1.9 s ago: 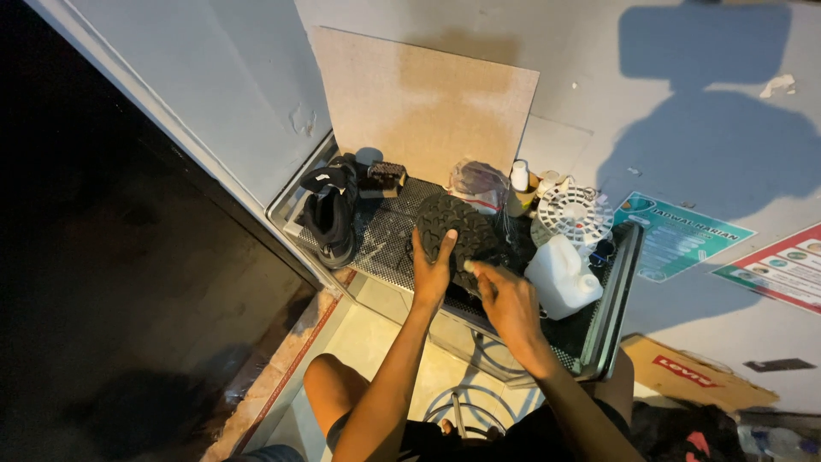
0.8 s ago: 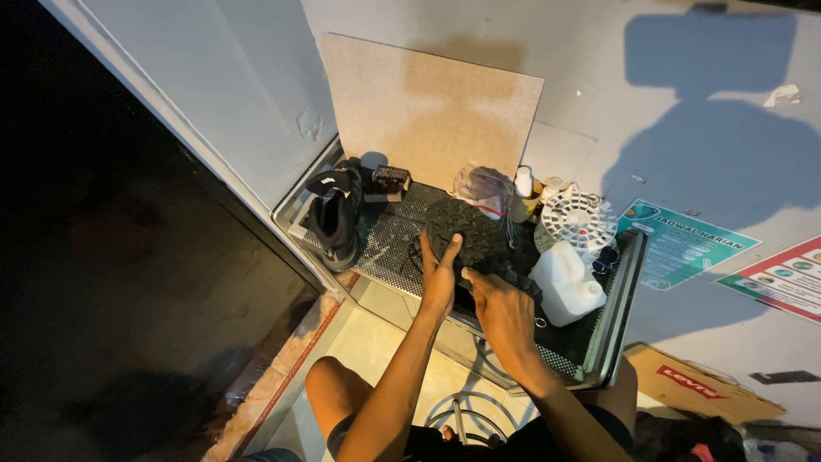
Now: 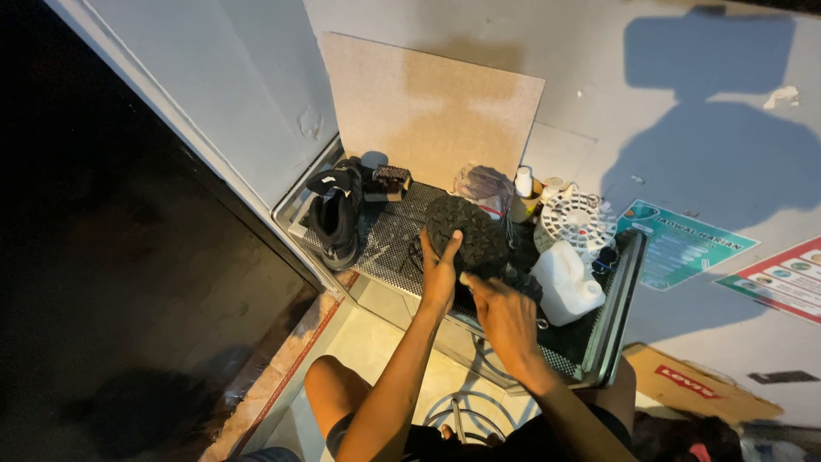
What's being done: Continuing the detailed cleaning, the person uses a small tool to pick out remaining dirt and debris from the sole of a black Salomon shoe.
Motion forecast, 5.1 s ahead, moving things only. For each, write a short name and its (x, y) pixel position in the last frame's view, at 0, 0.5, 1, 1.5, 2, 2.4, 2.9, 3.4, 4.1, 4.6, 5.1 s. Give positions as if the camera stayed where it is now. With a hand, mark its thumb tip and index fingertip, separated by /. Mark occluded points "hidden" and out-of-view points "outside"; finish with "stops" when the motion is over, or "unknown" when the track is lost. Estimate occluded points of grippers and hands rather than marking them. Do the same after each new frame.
small pick tool with pale end: (464, 277) (468, 273) (461, 278) (464, 263) (465, 260) (465, 264) (481, 271) (479, 273) (497, 255) (491, 254) (500, 260)
right hand: (478, 293)/(466, 278) (481, 289)/(467, 273) (478, 291)/(460, 278) (478, 276)/(465, 265) (479, 272)/(465, 257) (480, 277)/(468, 265) (495, 285)/(484, 270) (492, 285)/(480, 272) (510, 270)/(498, 255) (500, 269)/(491, 256) (513, 275)/(500, 257)

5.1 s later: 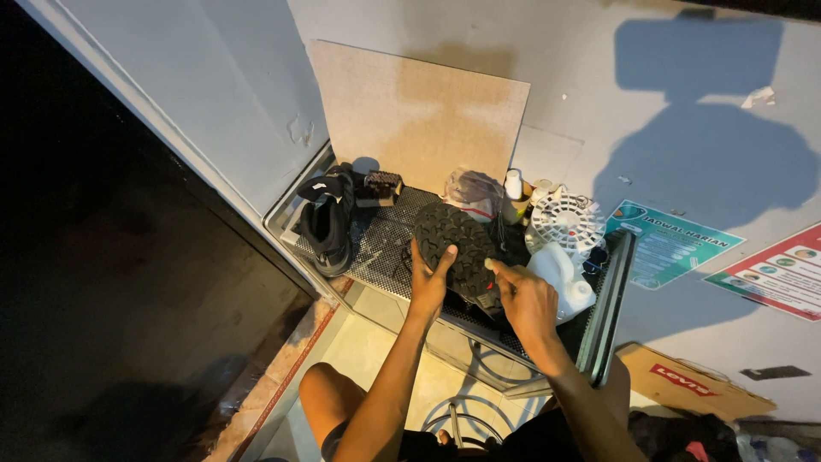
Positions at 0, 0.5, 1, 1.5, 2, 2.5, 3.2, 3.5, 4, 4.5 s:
small pick tool with pale end: (489, 263) (493, 255) (491, 256) (491, 240) (475, 248) (470, 258) (463, 260) (458, 270) (467, 280) (465, 278)
right hand: (501, 277)/(489, 260) (503, 269)/(491, 252) (498, 268)/(489, 257) (505, 252)/(492, 241) (489, 261)/(477, 249) (483, 270)/(468, 261) (477, 270)/(464, 264) (475, 281)/(460, 272) (481, 290)/(469, 280) (478, 290)/(468, 276)

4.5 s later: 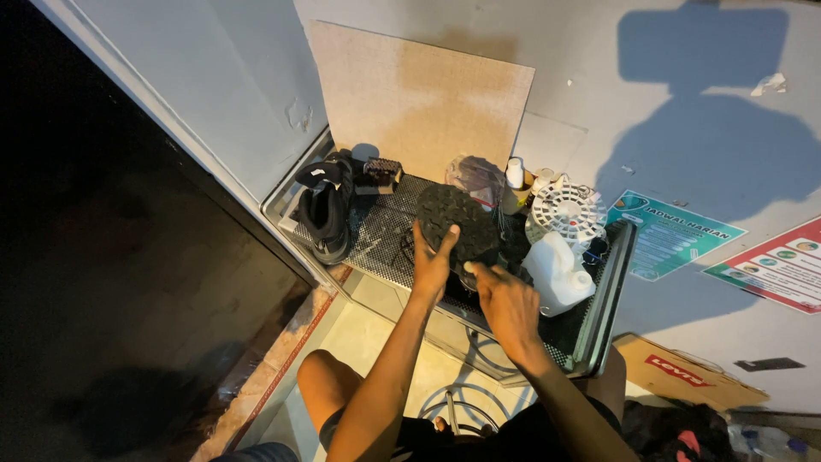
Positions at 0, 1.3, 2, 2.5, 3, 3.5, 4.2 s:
small pick tool with pale end: (468, 267) (479, 262) (480, 263) (489, 248) (488, 250) (495, 253) (482, 252)
right hand: (481, 280)/(472, 265) (489, 274)/(481, 262) (487, 277)/(479, 266) (501, 257)/(492, 247) (500, 262)/(489, 250) (506, 265)/(496, 253) (490, 262)/(481, 251)

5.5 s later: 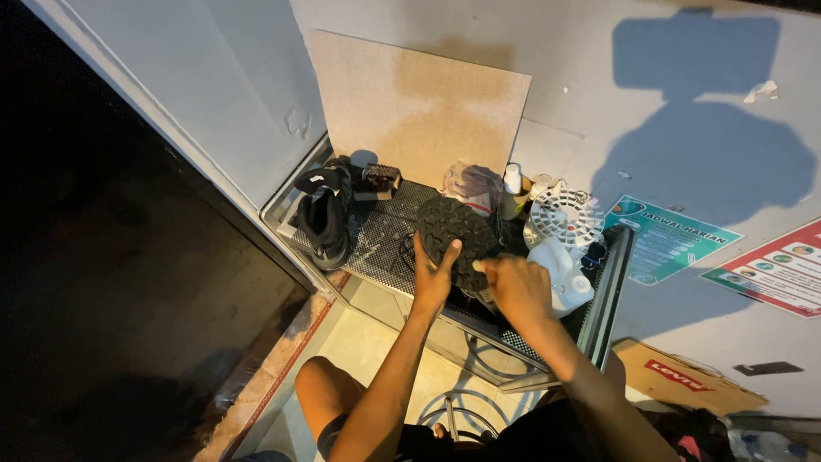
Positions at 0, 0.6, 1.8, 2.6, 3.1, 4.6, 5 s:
black shoe with treaded sole: (463, 246) (457, 243) (449, 236) (449, 238) (449, 242) (439, 250) (438, 250)
small pick tool with pale end: (477, 266) (495, 242) (479, 238) (479, 241) (472, 257) (442, 288) (440, 282)
left hand: (460, 236)/(426, 218) (450, 231)/(411, 224) (444, 228)/(406, 222) (444, 227)/(406, 223) (446, 232)/(405, 233) (435, 230)/(396, 229) (433, 233)/(399, 227)
right hand: (484, 269)/(486, 281) (502, 260)/(488, 258) (493, 231)/(482, 238) (494, 233)/(483, 245) (485, 247)/(476, 261) (451, 281)/(443, 289) (451, 281)/(443, 289)

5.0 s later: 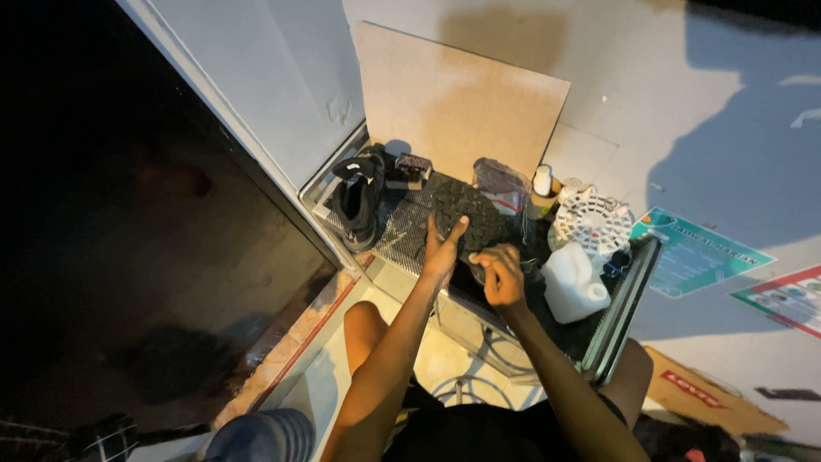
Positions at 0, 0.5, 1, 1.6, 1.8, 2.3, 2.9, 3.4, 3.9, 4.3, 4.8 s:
small pick tool with pale end: (473, 258) (473, 258) (470, 242) (466, 246) (466, 246) (473, 246) (476, 247) (478, 236) (470, 233) stops
left hand: (471, 212)/(438, 204) (465, 217)/(436, 211) (452, 206)/(438, 211) (454, 207)/(439, 211) (451, 208)/(437, 213) (455, 207)/(440, 212) (454, 207)/(441, 212) (447, 200)/(443, 203) (453, 202)/(451, 199) (449, 208)/(446, 207) (453, 200)/(448, 197)
right hand: (484, 257)/(475, 265) (485, 257)/(475, 263) (481, 241)/(471, 247) (479, 244)/(468, 252) (481, 242)/(469, 250) (485, 243)/(474, 251) (488, 244)/(477, 253) (491, 234)/(479, 244) (483, 230)/(474, 239) stops

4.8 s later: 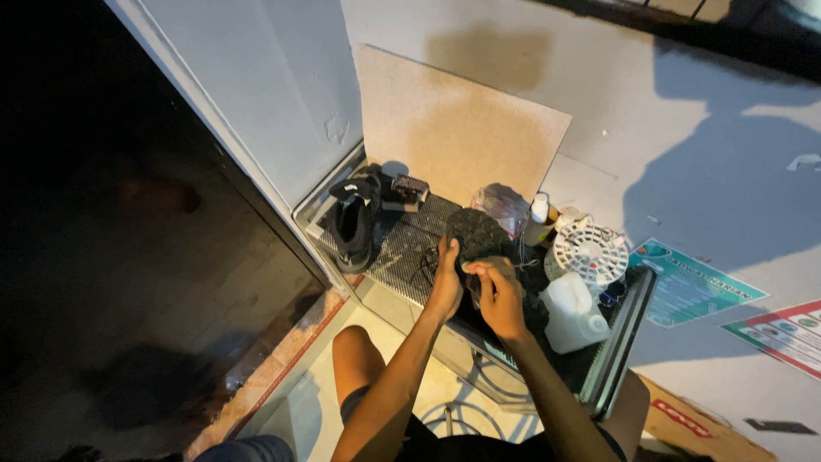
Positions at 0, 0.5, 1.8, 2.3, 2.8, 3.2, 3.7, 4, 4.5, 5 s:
small pick tool with pale end: (467, 267) (468, 263) (500, 281) (494, 282) (496, 280) (488, 289) (502, 277) (498, 279) (514, 266) (505, 279)
left hand: (454, 230)/(447, 225) (457, 228)/(450, 223) (472, 229)/(448, 231) (468, 234)/(445, 235) (476, 230)/(452, 230) (470, 230)/(447, 231) (468, 232)/(445, 235) (465, 232)/(443, 235) (471, 233)/(448, 235) (465, 233)/(442, 238)
right hand: (478, 263)/(469, 273) (484, 261)/(473, 272) (510, 278)/(503, 286) (502, 283)/(493, 288) (505, 278)/(497, 285) (493, 291)/(485, 293) (513, 278)/(505, 282) (507, 278)/(497, 285) (526, 264)/(515, 270) (513, 276)/(504, 282)

